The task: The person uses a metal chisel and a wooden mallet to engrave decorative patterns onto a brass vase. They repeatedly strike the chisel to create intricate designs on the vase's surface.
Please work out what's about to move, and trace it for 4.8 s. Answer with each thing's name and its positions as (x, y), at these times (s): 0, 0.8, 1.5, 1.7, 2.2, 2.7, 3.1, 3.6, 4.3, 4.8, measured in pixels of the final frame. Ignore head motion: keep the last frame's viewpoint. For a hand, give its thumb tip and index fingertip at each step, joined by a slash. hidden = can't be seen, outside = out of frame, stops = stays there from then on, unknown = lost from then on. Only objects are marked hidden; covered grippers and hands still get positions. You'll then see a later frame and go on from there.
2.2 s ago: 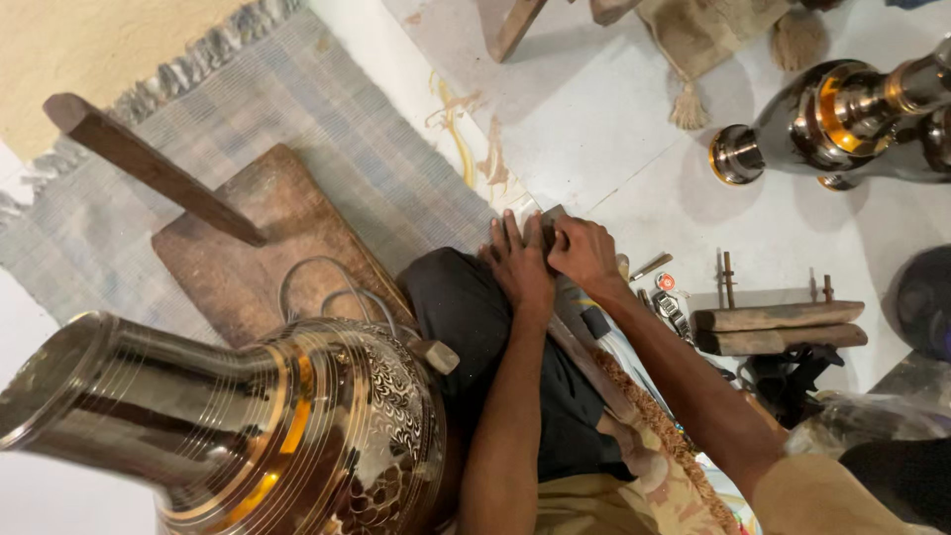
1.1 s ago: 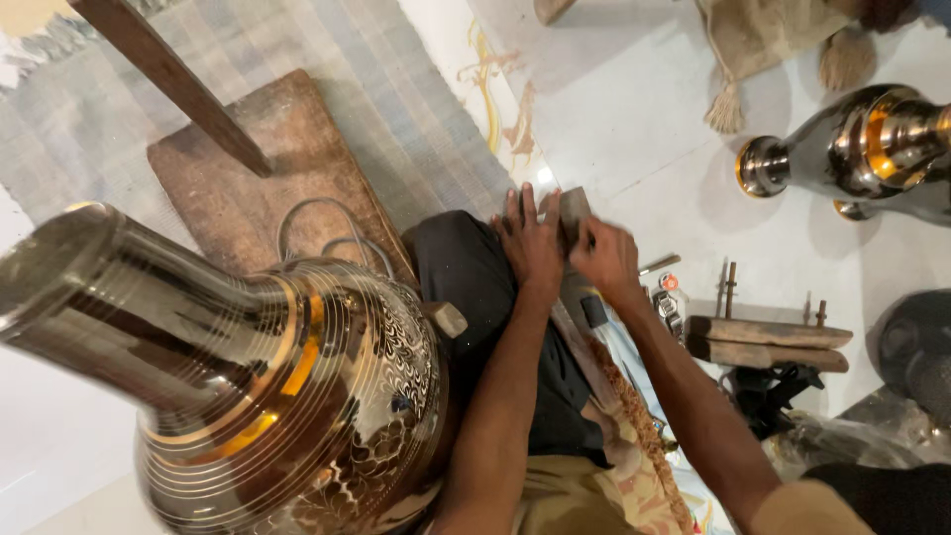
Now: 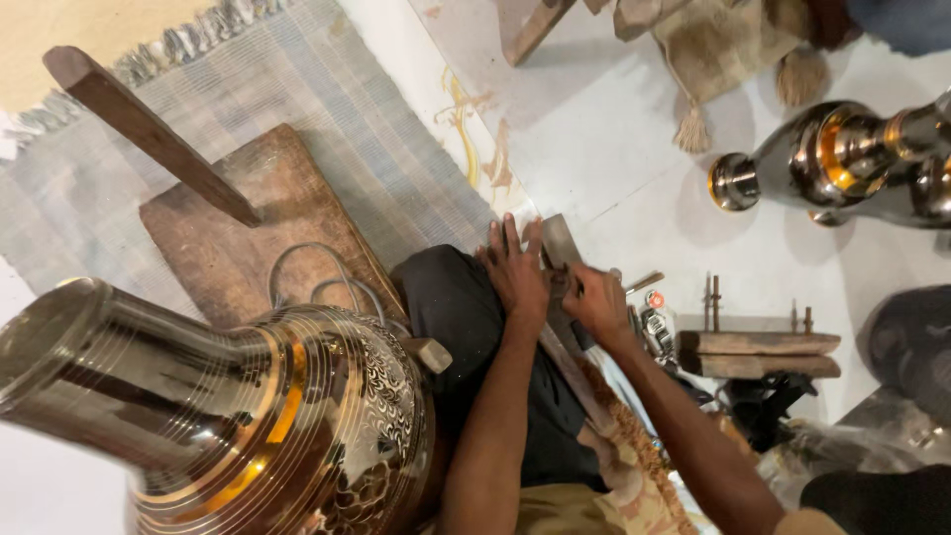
small metal chisel: (569, 282) (565, 274) (558, 255) (560, 265) (561, 248) (550, 243) (548, 226) (582, 311) outside outside
left hand: (542, 269)/(535, 223) (537, 257)/(532, 215) (528, 250)/(526, 209) (535, 245)/(530, 209) (535, 243)/(533, 206) (543, 253)/(529, 210) (536, 260)/(529, 215) (556, 310)/(568, 284) outside outside
right hand: (565, 259)/(567, 257) (563, 258)/(565, 256) (561, 255)/(563, 254) (561, 254)/(562, 251) (563, 254)/(569, 249) (559, 252)/(561, 249) (545, 221)/(547, 218) (600, 300)/(580, 295) outside outside

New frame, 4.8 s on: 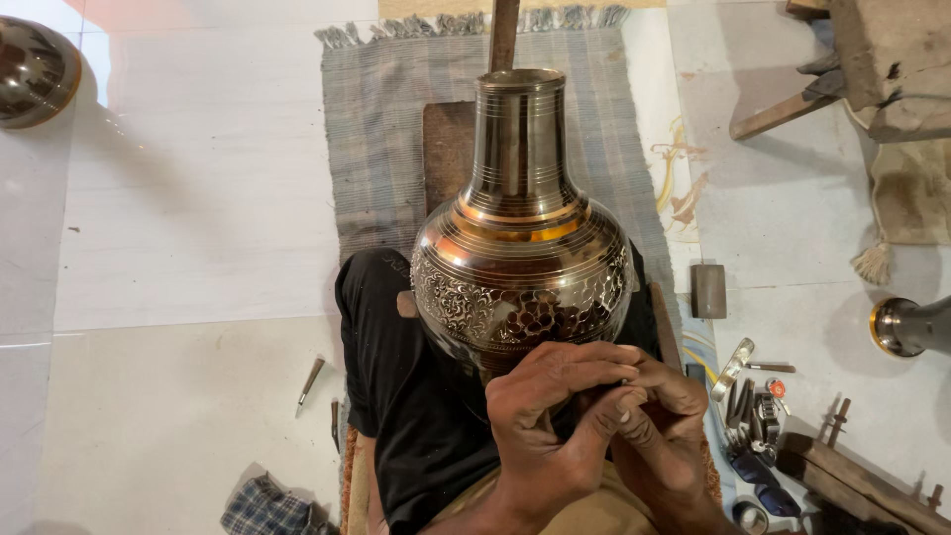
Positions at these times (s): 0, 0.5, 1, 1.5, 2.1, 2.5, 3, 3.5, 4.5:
small metal chisel: (624, 385) (625, 384) (630, 375) (719, 341) (691, 326) (696, 338) (681, 310) (680, 313) (673, 313)
left hand: (639, 394)/(629, 375) (635, 394)/(625, 371) (641, 381)/(639, 360) (685, 353)/(689, 324) (665, 356)/(679, 299) (662, 365)/(673, 313) (656, 378)/(668, 317) (657, 371)/(664, 322) (660, 371)/(656, 338)
right hand: (628, 410)/(617, 384) (625, 414)/(614, 384) (620, 412)/(616, 384) (712, 329)/(713, 313) (694, 318)/(697, 311) (696, 316)/(696, 310) (685, 307)/(688, 309) (687, 315)/(688, 310) (683, 311)/(685, 317)

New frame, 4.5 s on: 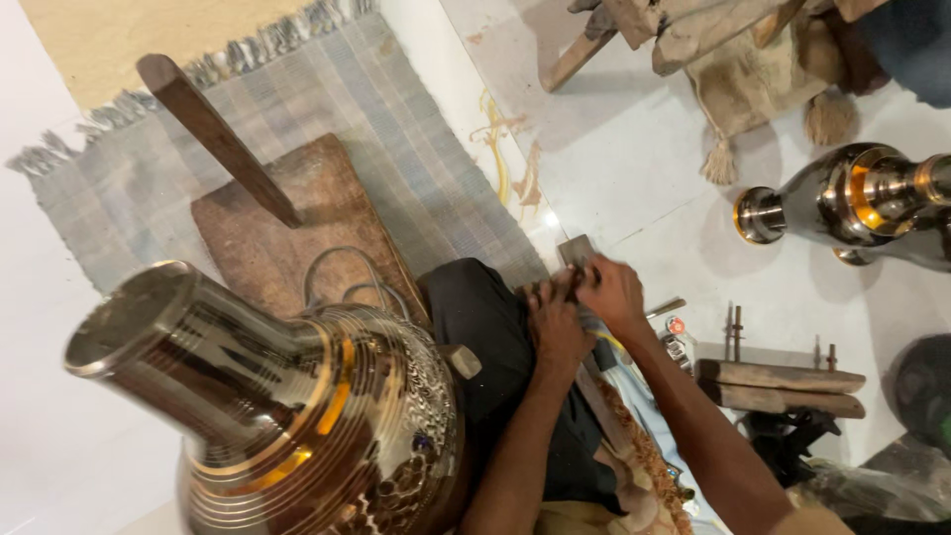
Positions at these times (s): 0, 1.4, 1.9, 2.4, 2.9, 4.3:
small metal chisel: (580, 278) (584, 283) (581, 273) (582, 275) (583, 286) outside
left hand: (588, 339)/(573, 306) (593, 328)/(577, 272) (589, 332)/(582, 283) (580, 323)/(575, 284) (579, 334)/(571, 284) outside
right hand: (588, 277)/(592, 280) (587, 275)/(590, 268) (584, 279)/(591, 276) (589, 272)/(591, 267) (581, 274)/(584, 267) (577, 509)/(553, 492)

